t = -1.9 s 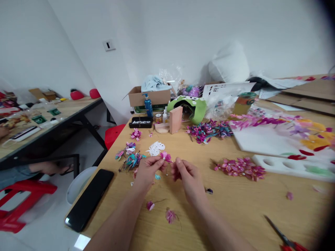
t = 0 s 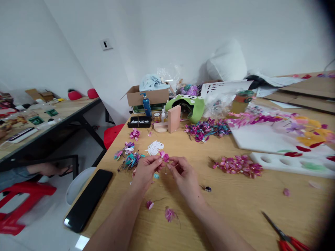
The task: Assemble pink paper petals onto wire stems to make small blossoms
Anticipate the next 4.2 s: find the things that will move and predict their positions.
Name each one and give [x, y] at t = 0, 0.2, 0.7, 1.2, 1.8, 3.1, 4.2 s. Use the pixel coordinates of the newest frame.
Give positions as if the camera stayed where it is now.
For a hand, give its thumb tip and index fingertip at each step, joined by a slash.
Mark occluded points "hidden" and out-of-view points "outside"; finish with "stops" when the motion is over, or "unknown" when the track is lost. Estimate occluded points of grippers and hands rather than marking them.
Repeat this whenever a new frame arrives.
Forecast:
pink paper blossom on wire stem: [164, 158] [165, 158] [165, 158] [165, 159] [166, 159] [168, 160] [150, 149]
left hand: [165, 160]/[165, 162] [165, 160]/[164, 162] [165, 161]/[164, 162] [165, 162]/[165, 163] [165, 162]/[165, 163] [168, 163]/[169, 163] [149, 152]/[150, 150]
right hand: [169, 164]/[168, 160] [170, 165]/[168, 161] [170, 164]/[167, 164] [168, 165]/[168, 168] [168, 163]/[169, 167] [169, 162]/[173, 162] [156, 182]/[152, 185]

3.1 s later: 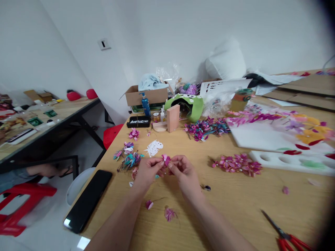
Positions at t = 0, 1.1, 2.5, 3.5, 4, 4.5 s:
pink paper blossom on wire stem: [166, 160] [149, 148] [159, 158] [164, 160] stops
pink paper petal on wire: [149, 204] [149, 204] [166, 158] hidden hidden hidden
left hand: [167, 162]/[168, 162] [148, 152]/[149, 150] [160, 163]/[160, 159] [164, 163]/[164, 162] stops
right hand: [168, 162]/[172, 161] [155, 182]/[151, 185] [168, 164]/[169, 161] [170, 161]/[169, 167] [168, 162]/[168, 169] [167, 164]/[167, 168]

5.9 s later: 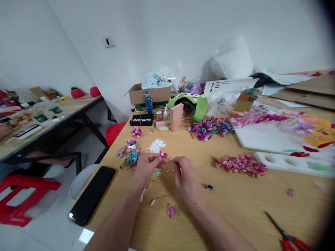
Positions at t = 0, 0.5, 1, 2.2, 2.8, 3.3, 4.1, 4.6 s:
pink paper blossom on wire stem: [163, 155] [168, 160] [169, 161] [170, 162] [171, 161] [170, 162] [175, 166] [176, 167]
left hand: [164, 158]/[165, 158] [166, 162]/[168, 163] [167, 164]/[170, 165] [170, 166]/[175, 166] [170, 166]/[174, 168] [168, 165]/[172, 171] [173, 170]/[171, 174] [172, 173]/[170, 179]
right hand: [175, 164]/[171, 164] [174, 164]/[172, 165] [171, 165]/[172, 169] [172, 167]/[170, 169] [172, 167]/[170, 168] [172, 166]/[170, 167] [171, 170]/[168, 167] [173, 172]/[170, 170]

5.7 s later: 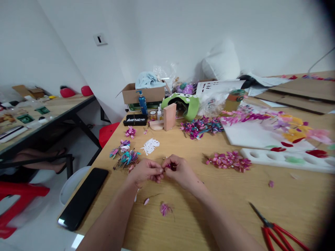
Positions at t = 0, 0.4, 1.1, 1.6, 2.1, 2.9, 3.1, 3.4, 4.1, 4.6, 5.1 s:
pink paper blossom on wire stem: [169, 167] [169, 169] [170, 169] [169, 167] [169, 165] [169, 186] [169, 189] [168, 186] [169, 179] [141, 149] [139, 147]
left hand: [166, 171]/[163, 175] [164, 175]/[162, 179] [167, 177]/[163, 180] [164, 174]/[161, 180] [167, 169]/[166, 172] [166, 186]/[168, 189] [167, 190]/[168, 192] [167, 188]/[169, 189] [168, 181]/[170, 184] [144, 154]/[141, 152] [140, 152]/[138, 150]
right hand: [167, 171]/[163, 170] [168, 173]/[163, 172] [166, 174]/[162, 173] [165, 172]/[162, 172] [178, 147]/[170, 156] [171, 184]/[165, 182] [168, 183]/[166, 183] [165, 175]/[167, 178] [166, 166]/[166, 172] [158, 168]/[161, 172] [140, 188]/[138, 186]

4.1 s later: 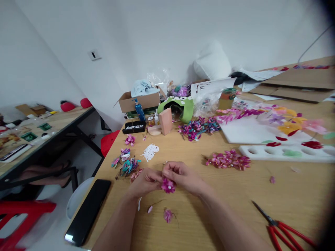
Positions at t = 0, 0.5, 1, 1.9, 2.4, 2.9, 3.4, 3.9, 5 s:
pink paper blossom on wire stem: [168, 185] [139, 157] [136, 156] [147, 160] [157, 164] [148, 159] [156, 165] [155, 163] [158, 165]
pink paper petal on wire: hidden [140, 194] [140, 194] [159, 166] [163, 165] hidden hidden hidden hidden
left hand: [168, 187]/[170, 190] [142, 162]/[139, 160] [138, 160]/[137, 159] [148, 165]/[149, 161] [157, 168]/[159, 168] [149, 164]/[148, 163] [157, 170]/[159, 169] [156, 167]/[158, 166] [159, 168]/[160, 171]
right hand: [164, 172]/[165, 178] [158, 175]/[161, 178] [142, 197]/[141, 195] [159, 168]/[159, 168] [158, 169]/[160, 174] [157, 169]/[157, 176] [158, 170]/[156, 165] [160, 168]/[160, 170] [167, 170]/[160, 169]

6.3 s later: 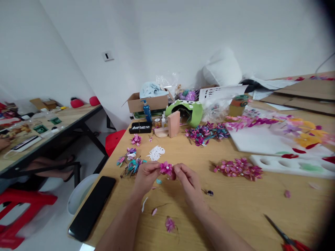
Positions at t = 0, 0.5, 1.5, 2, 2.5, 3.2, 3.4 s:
pink paper blossom on wire stem: [166, 169] [169, 170] [170, 174] [166, 169] [166, 169] [167, 169] [158, 160]
left hand: [166, 170]/[168, 172] [169, 172]/[171, 175] [170, 174]/[172, 180] [165, 170]/[167, 173] [165, 171]/[168, 174] [166, 172]/[169, 173] [161, 167]/[160, 164]
right hand: [175, 168]/[173, 176] [172, 167]/[172, 167] [172, 167]/[171, 171] [173, 167]/[171, 180] [170, 171]/[169, 178] [177, 164]/[170, 177] [175, 164]/[170, 173]

